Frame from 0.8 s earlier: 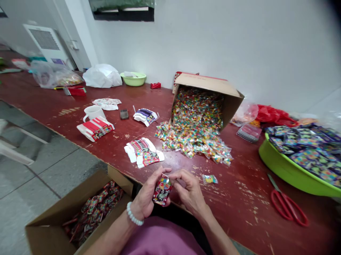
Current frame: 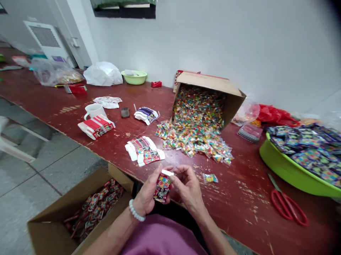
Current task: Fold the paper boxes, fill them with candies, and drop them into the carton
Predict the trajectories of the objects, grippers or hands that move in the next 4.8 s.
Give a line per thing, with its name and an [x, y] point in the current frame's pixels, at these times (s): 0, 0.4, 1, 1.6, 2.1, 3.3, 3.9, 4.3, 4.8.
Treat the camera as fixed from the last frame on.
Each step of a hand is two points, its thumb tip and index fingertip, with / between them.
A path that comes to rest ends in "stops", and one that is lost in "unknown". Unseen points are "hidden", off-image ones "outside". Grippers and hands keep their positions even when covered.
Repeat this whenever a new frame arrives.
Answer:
red colorful paper candy box: [151, 157] [151, 157] [151, 157] [151, 157] [151, 157] [151, 157] [150, 193] [151, 186] [157, 189]
left hand: [163, 166]/[173, 168] [162, 166]/[172, 168] [169, 172]/[176, 174] [165, 173]/[173, 172] [159, 169]/[164, 170] [129, 168]/[132, 160] [159, 200]/[163, 201] [155, 194]/[165, 193] [156, 189]/[173, 199]
right hand: [171, 177]/[175, 171] [171, 178]/[171, 181] [170, 180]/[169, 179] [169, 184]/[165, 182] [159, 199]/[157, 173] [155, 158]/[159, 153] [158, 182]/[149, 187] [162, 177]/[163, 156] [166, 175]/[168, 160]

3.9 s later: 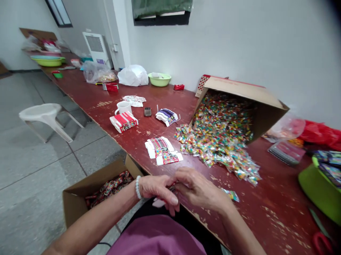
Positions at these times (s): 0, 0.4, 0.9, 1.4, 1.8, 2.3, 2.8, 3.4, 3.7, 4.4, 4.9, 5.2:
red colorful paper candy box: [169, 193] [172, 187] [178, 191] [182, 190] [182, 196] [179, 186] [188, 183] [185, 196] [184, 198] [183, 197] [183, 194] [186, 183]
left hand: [178, 202]/[181, 204] [175, 195]/[183, 197] [178, 191]/[192, 206] [184, 198]/[197, 204] [191, 207]/[192, 208] [194, 195]/[190, 198] [188, 186]/[182, 166] [188, 185]/[187, 185] [188, 184]/[183, 176] [186, 176]/[198, 184] [187, 173]/[192, 176] [192, 179]/[191, 173]
right hand: [177, 184]/[168, 187] [182, 180]/[184, 159] [186, 179]/[188, 164] [189, 189]/[189, 180] [192, 201]/[193, 199] [189, 186]/[193, 172] [196, 178]/[197, 170] [192, 183]/[193, 175] [193, 184]/[192, 186] [190, 183]/[188, 184] [189, 187]/[184, 180] [225, 188]/[226, 179]

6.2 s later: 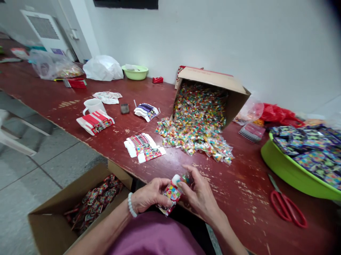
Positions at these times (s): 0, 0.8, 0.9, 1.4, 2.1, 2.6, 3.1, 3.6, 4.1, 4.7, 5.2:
red colorful paper candy box: [170, 195] [165, 188] [164, 189] [162, 190] [164, 187] [162, 188] [162, 191] [160, 189] [161, 186] [164, 184] [158, 187]
left hand: [174, 205]/[178, 190] [167, 169]/[174, 176] [167, 170]/[172, 175] [165, 168]/[174, 170] [167, 170]/[174, 184] [167, 169]/[174, 180] [169, 171]/[177, 183] [166, 173]/[173, 173] [159, 169]/[168, 171] [165, 185]/[168, 185] [154, 168]/[168, 168]
right hand: [182, 182]/[181, 170] [179, 181]/[178, 178] [176, 182]/[174, 181] [173, 182]/[171, 183] [171, 177]/[169, 178] [169, 180]/[167, 177] [169, 181]/[171, 185] [169, 184]/[166, 182] [155, 203]/[171, 165] [167, 184]/[169, 182] [158, 194]/[163, 173]

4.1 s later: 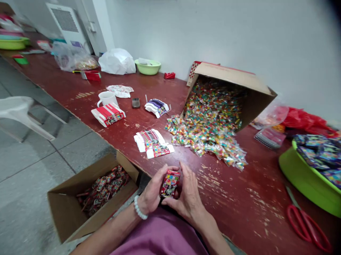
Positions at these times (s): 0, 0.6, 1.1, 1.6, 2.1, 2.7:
red colorful paper candy box: [170, 184] [174, 183] [167, 185] [166, 183] [163, 190] hidden
left hand: [170, 167]/[178, 170] [176, 184]/[178, 184] [165, 165]/[178, 167] [166, 165]/[175, 167] [163, 167]/[173, 176] [133, 155]/[132, 146]
right hand: [163, 199]/[181, 164] [177, 183]/[179, 181] [167, 192]/[174, 172] [162, 192]/[169, 168] [160, 197]/[164, 171] [171, 174]/[175, 161]

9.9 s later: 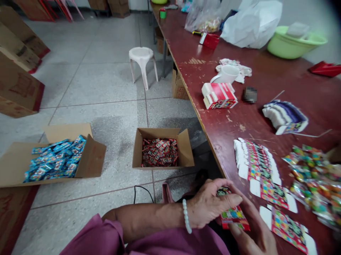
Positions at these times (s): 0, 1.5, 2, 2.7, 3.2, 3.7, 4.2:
red colorful paper candy box: [288, 229] [286, 230] outside outside outside outside outside
left hand: [244, 201]/[235, 185] [228, 203]/[236, 196] outside unknown
right hand: [226, 215]/[230, 187] [290, 228]/[295, 219] outside outside outside outside outside

